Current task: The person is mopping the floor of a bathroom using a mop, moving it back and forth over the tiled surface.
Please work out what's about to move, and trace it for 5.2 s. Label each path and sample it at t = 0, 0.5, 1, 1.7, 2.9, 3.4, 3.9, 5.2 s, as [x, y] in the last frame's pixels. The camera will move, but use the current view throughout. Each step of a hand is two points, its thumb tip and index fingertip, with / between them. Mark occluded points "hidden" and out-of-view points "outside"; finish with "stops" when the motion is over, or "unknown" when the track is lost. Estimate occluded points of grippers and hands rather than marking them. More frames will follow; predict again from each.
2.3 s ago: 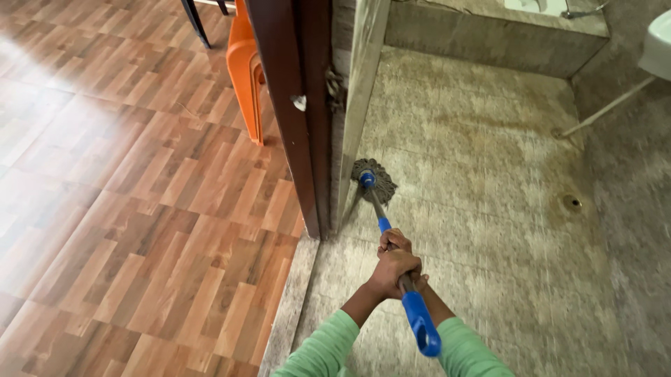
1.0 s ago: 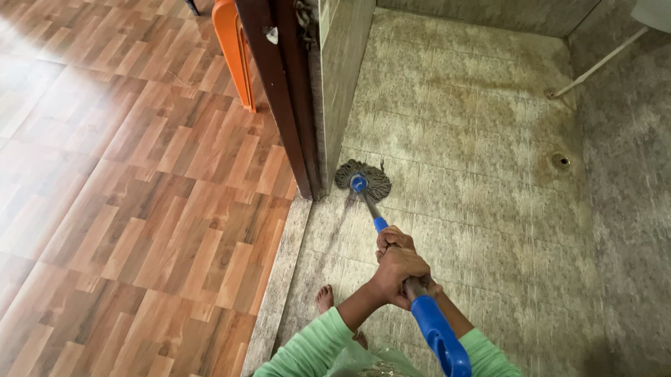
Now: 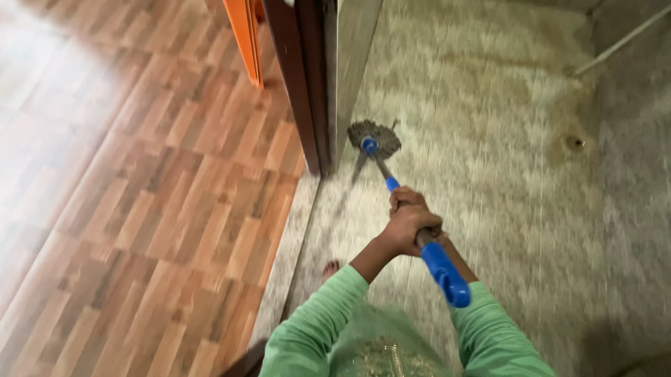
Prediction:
blue-handled string mop: [392, 184] [412, 215] [400, 164] [385, 186] [387, 166] [408, 213] [408, 159] [443, 58]
left hand: [445, 240]/[429, 235] [509, 308]/[491, 300] [456, 230]/[443, 223] [414, 244]/[403, 240] [414, 215]/[402, 213] [447, 281]/[439, 273] [433, 212]/[422, 206] [458, 95]/[445, 90]
right hand: [400, 201]/[399, 200] [414, 246]/[427, 249] [397, 190]/[408, 192] [387, 196]/[382, 206] [382, 188]/[384, 187] [400, 237]/[407, 236] [409, 171]/[406, 178] [426, 92]/[426, 91]

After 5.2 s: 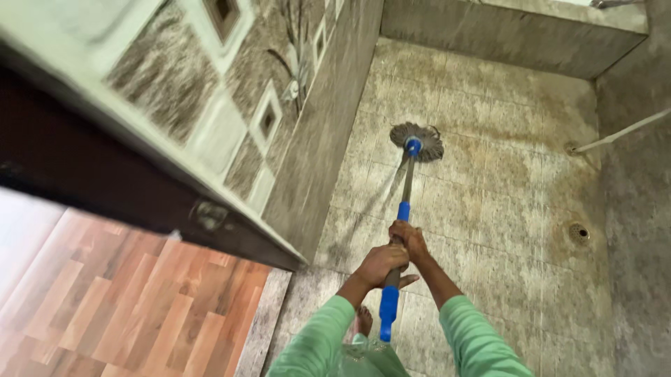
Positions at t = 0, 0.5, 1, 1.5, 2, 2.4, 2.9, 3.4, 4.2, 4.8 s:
blue-handled string mop: [404, 212] [362, 352] outside [422, 297] [423, 329] outside outside [470, 297] outside [470, 374]
left hand: [415, 277]/[400, 268] outside outside outside/[430, 376] outside outside outside [471, 375]/[470, 371] outside outside
right hand: [390, 236]/[390, 234] [359, 353]/[357, 343] outside [405, 309]/[411, 312] [401, 334]/[408, 339] outside outside [443, 313]/[450, 316] outside [440, 373]/outside

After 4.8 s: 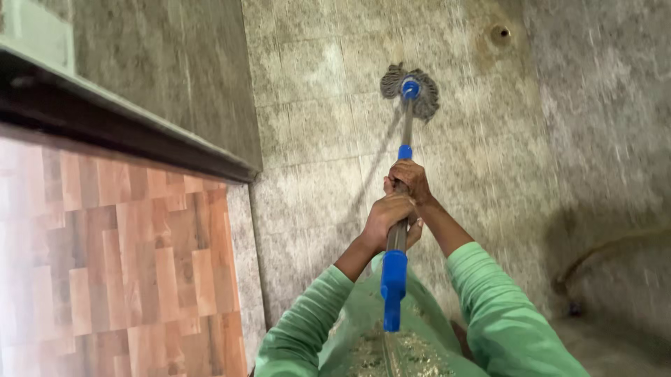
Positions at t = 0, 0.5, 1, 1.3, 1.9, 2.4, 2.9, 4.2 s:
blue-handled string mop: [405, 154] [434, 86] [412, 190] [398, 230] [450, 139] [452, 171] [419, 250] [460, 184]
left hand: [419, 219]/[410, 220] [440, 150]/[431, 149] [433, 282]/[413, 276] [426, 337]/[400, 332] [456, 224]/[443, 220] [466, 265]/[452, 260] outside/[418, 367] [465, 286]/[461, 272]
right hand: [388, 175]/[395, 179] [411, 117]/[416, 115] [390, 197]/[401, 204] [376, 229]/[386, 237] [427, 159]/[432, 166] [429, 188]/[436, 195] [397, 252]/[404, 263] [432, 197]/[441, 206]

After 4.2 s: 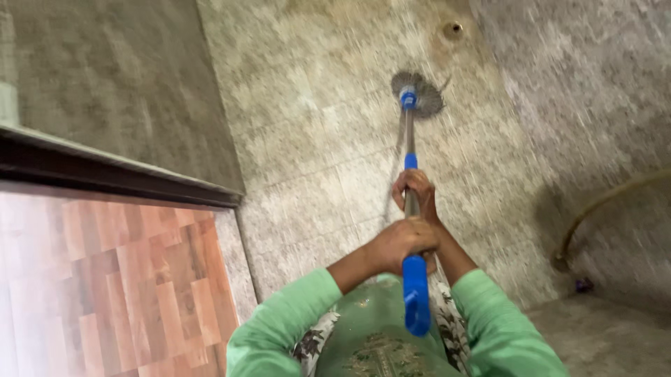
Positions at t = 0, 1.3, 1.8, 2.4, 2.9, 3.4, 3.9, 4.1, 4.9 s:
blue-handled string mop: [411, 162] [322, 148] [266, 278] [255, 196] [255, 170] [221, 230] [217, 212] [227, 192] [226, 239]
left hand: [429, 262]/[422, 248] [387, 205]/[376, 207] [344, 369]/[325, 364] [332, 260]/[319, 255] [322, 241]/[310, 234] [284, 303]/[274, 287] [275, 267]/[273, 261] [286, 237]/[286, 232] [285, 299]/[290, 293]
right hand: [394, 183]/[404, 190] [329, 170]/[329, 158] [290, 263]/[291, 253] [279, 206]/[277, 200] [282, 195]/[268, 184] [260, 238]/[253, 232] [241, 217]/[252, 206] [250, 211]/[255, 197] [256, 248]/[256, 233]

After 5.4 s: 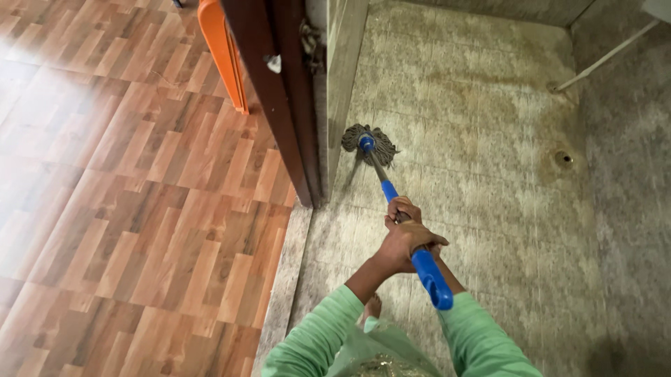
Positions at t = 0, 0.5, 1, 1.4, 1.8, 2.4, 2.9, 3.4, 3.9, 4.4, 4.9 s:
blue-handled string mop: [389, 191] [390, 188] [361, 234] [371, 213] [382, 165] [369, 199] [360, 201] [383, 146] [376, 188] [360, 249] [364, 219]
left hand: [437, 251]/[444, 243] [423, 245]/[428, 242] [390, 303]/[399, 298] [406, 289]/[414, 277] [411, 218]/[418, 211] [395, 257]/[402, 250] [391, 261]/[397, 252] [408, 199]/[408, 195] [395, 246]/[393, 244] [394, 341]/[405, 327] [398, 303]/[410, 280]
right hand: [386, 217]/[397, 215] [388, 214]/[388, 203] [358, 255]/[363, 258] [369, 241]/[378, 233] [385, 186]/[384, 183] [372, 214]/[371, 216] [370, 211]/[366, 214] [384, 167]/[384, 170] [375, 199]/[372, 207] [351, 278]/[358, 272] [372, 233]/[372, 236]

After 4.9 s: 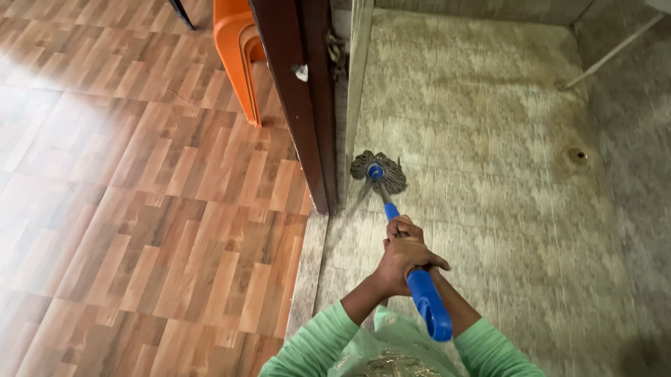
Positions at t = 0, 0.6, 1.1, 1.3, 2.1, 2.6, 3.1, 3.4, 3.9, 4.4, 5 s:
blue-handled string mop: [392, 212] [389, 207] [394, 248] [390, 210] [398, 192] [396, 236] [402, 212] [419, 165] [417, 153] [400, 225] [405, 238]
left hand: [434, 288]/[445, 266] [426, 262]/[435, 249] [441, 327]/[451, 313] [435, 287]/[443, 269] [432, 245]/[438, 237] [448, 318]/[461, 297] [457, 277]/[470, 263] [468, 218]/[476, 203] [456, 201]/[464, 191] [447, 297]/[458, 284] [447, 314]/[456, 296]
right hand: [399, 226]/[399, 228] [399, 211]/[392, 219] [400, 256]/[396, 259] [398, 230]/[396, 232] [401, 205]/[399, 208] [404, 244]/[403, 245] [400, 239]/[411, 234] [415, 193]/[424, 188] [422, 169]/[422, 172] [410, 234]/[408, 238] [410, 245]/[408, 247]

